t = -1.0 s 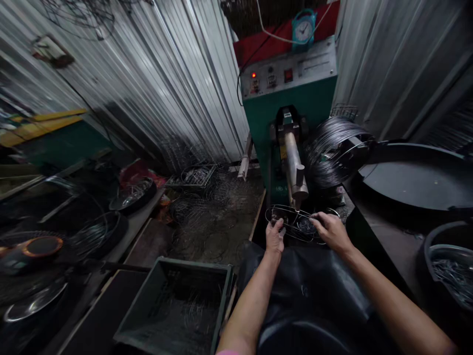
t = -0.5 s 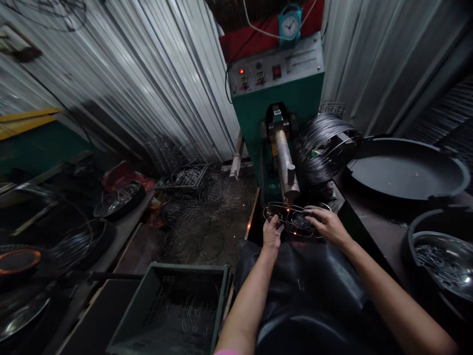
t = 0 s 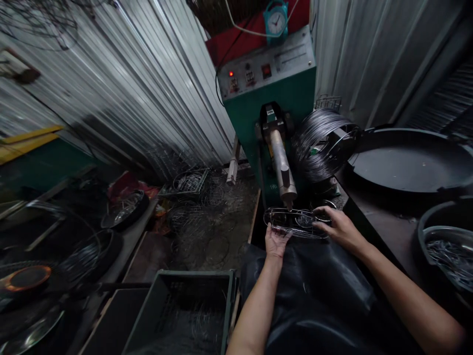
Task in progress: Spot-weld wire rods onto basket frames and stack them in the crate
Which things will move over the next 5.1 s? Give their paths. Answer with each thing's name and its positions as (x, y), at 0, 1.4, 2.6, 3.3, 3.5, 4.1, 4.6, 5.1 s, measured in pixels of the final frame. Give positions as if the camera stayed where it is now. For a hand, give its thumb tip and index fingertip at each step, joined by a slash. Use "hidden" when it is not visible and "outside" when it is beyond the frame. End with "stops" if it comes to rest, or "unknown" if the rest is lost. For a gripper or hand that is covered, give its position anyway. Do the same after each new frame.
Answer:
oval wire basket frame: (297, 222) (302, 232) (301, 233) (298, 226) (298, 222) (297, 223) (294, 219) (294, 219)
left hand: (270, 222)/(276, 225) (300, 255)/(297, 243) (297, 255)/(297, 242) (289, 232)/(289, 217) (288, 228)/(287, 213) (285, 223)/(286, 209) (276, 243)/(268, 230) (265, 264)/(261, 256)
right hand: (314, 219)/(311, 213) (316, 240)/(305, 236) (313, 235)/(303, 230) (305, 214)/(297, 211) (304, 212)/(297, 208) (303, 209)/(297, 206) (331, 246)/(328, 238) (322, 291)/(318, 288)

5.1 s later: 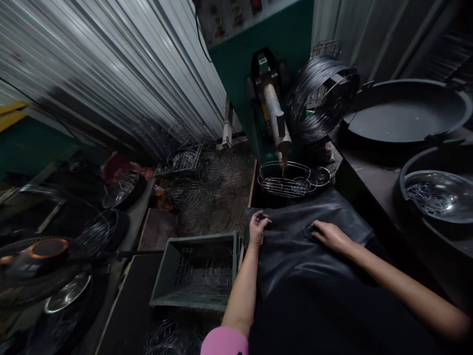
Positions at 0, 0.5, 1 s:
left hand: (265, 217)/(261, 212) (288, 245)/(293, 241) (295, 251)/(300, 249)

